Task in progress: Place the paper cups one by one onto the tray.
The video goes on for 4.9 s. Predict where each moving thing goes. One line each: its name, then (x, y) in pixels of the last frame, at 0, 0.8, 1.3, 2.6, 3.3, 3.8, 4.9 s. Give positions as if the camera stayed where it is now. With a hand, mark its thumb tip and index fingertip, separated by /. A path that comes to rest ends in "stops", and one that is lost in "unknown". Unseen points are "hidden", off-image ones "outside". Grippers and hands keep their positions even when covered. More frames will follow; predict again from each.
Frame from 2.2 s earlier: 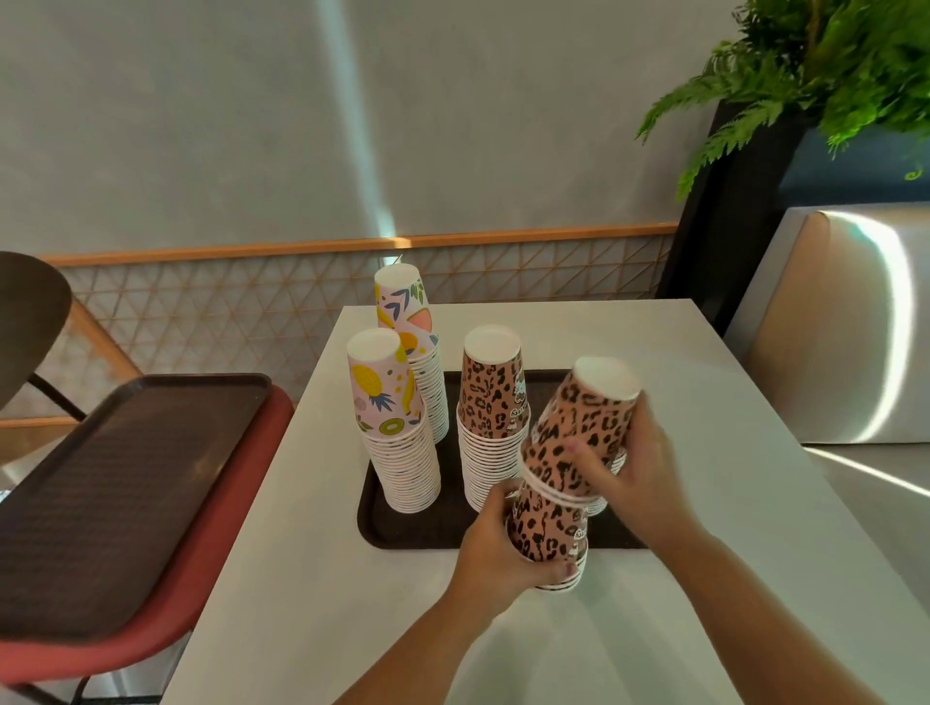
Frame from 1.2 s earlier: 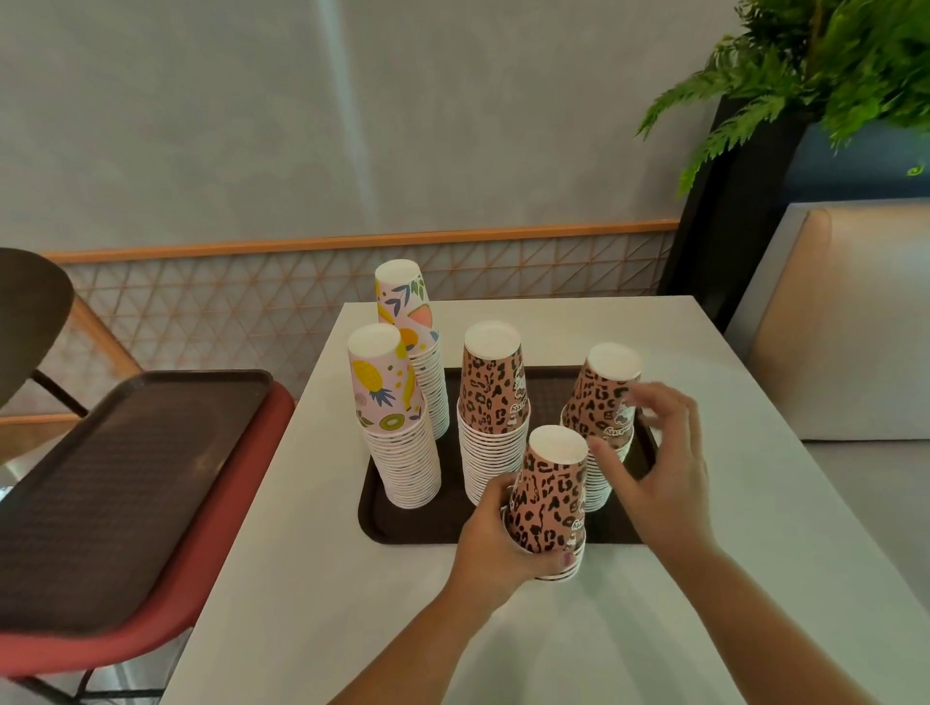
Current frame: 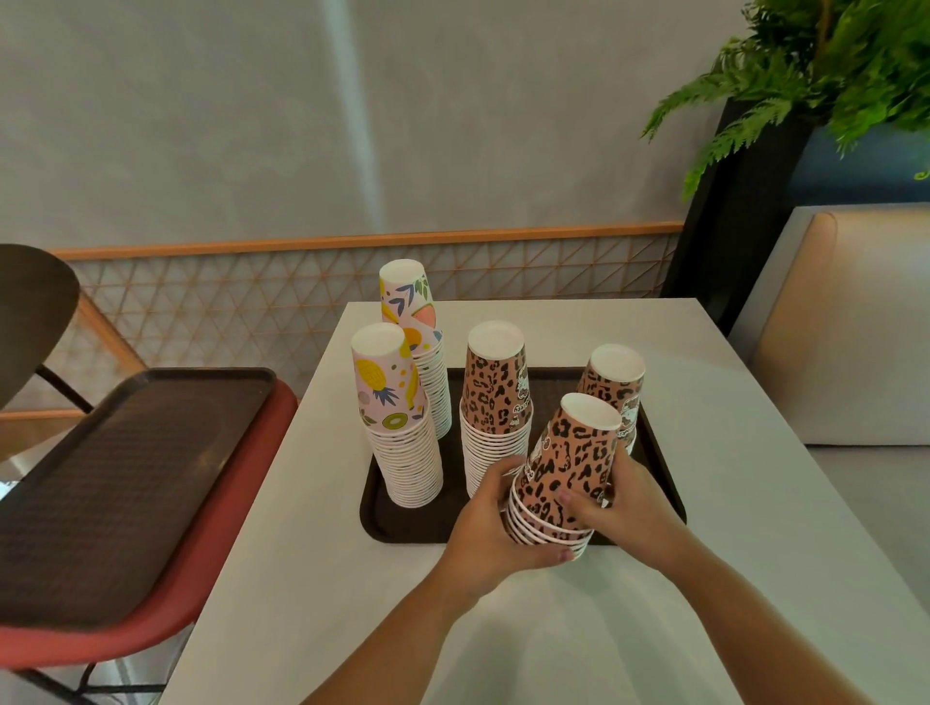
tall leopard-print cup stack: (496, 413) (496, 413) (496, 413) (496, 413) (496, 413) (496, 413) (556, 410)
tall leopard-print cup stack: (613, 417) (613, 417) (613, 417) (613, 417) (613, 417) (615, 413) (644, 408)
short leopard-print cup stack: (561, 484) (552, 523) (551, 492) (610, 406) (619, 372) hidden hidden
few nested leopard-print cups: hidden (590, 418) (638, 352) (705, 306) (718, 281) (613, 373) hidden
left hand: (569, 561)/(536, 463) (577, 575)/(543, 485) (577, 558)/(537, 474) (642, 460)/(594, 371) (658, 404)/(606, 347) (631, 452)/(571, 401) (583, 460)/(520, 399)
right hand: (550, 496)/(564, 436) (545, 479)/(584, 391) (588, 391)/(650, 332) (650, 362)/(683, 290) (665, 320)/(708, 259) (591, 416)/(619, 356) (614, 430)/(662, 368)

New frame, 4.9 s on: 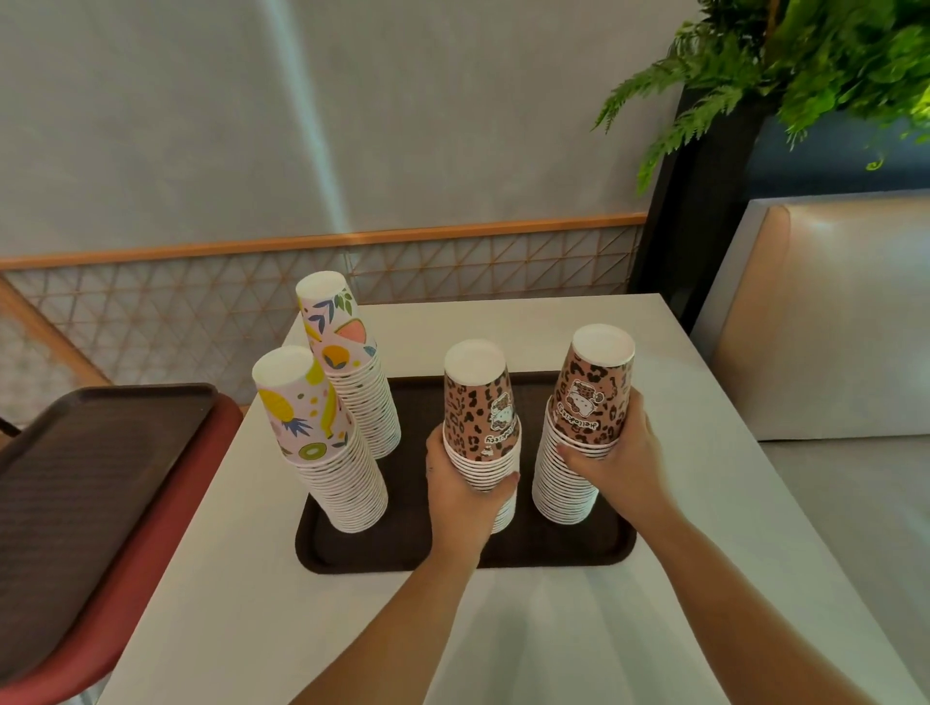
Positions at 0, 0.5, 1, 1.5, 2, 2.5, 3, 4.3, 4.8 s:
pineapple-print cup stack: (320, 442) (320, 442) (323, 445) (379, 431) (394, 438) (391, 439) (418, 410) (414, 336) (414, 336)
watermelon and leaf print cup stack: (349, 366) (349, 366) (349, 366) (349, 366) (349, 366) (347, 366) (332, 385) (338, 339) (338, 339)
left hand: (522, 481)/(457, 417) (424, 525)/(353, 501) (362, 468)/(296, 415) (408, 461)/(362, 396) (330, 438)/(293, 402) (371, 397)/(337, 349) (361, 419)/(326, 369) (352, 389)/(312, 360) (411, 491)/(398, 439)
right hand: (552, 450)/(603, 381) (547, 450)/(610, 388) (459, 475)/(524, 395) (449, 462)/(521, 400) (432, 498)/(500, 462) (367, 500)/(435, 441) (391, 457)/(453, 417) (389, 402)/(436, 371) (452, 526)/(448, 502)

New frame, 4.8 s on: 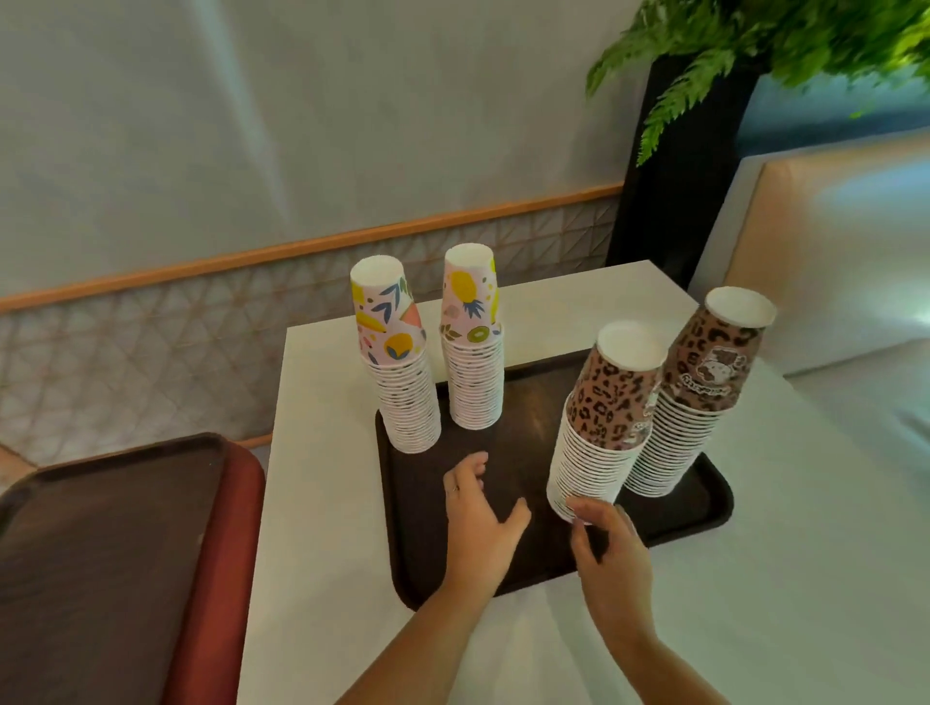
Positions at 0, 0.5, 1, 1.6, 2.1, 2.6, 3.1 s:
tall leopard-print cup stack: (604, 426) (604, 422) (597, 394) (566, 359) (565, 339) (557, 316) (549, 313)
tall leopard-print cup stack: (696, 394) (696, 394) (690, 366) (662, 327) (641, 313) (622, 296) (618, 294)
left hand: (528, 500)/(493, 448) (635, 506)/(554, 439) (636, 452)/(557, 420) (615, 422)/(542, 387) (606, 397)/(550, 366) (596, 373)/(540, 350) (583, 389)/(531, 376)
right hand: (575, 526)/(568, 502) (659, 481)/(711, 436) (637, 455)/(668, 398) (623, 412)/(655, 353) (613, 393)/(637, 336) (606, 373)/(628, 319) (614, 364)/(645, 330)

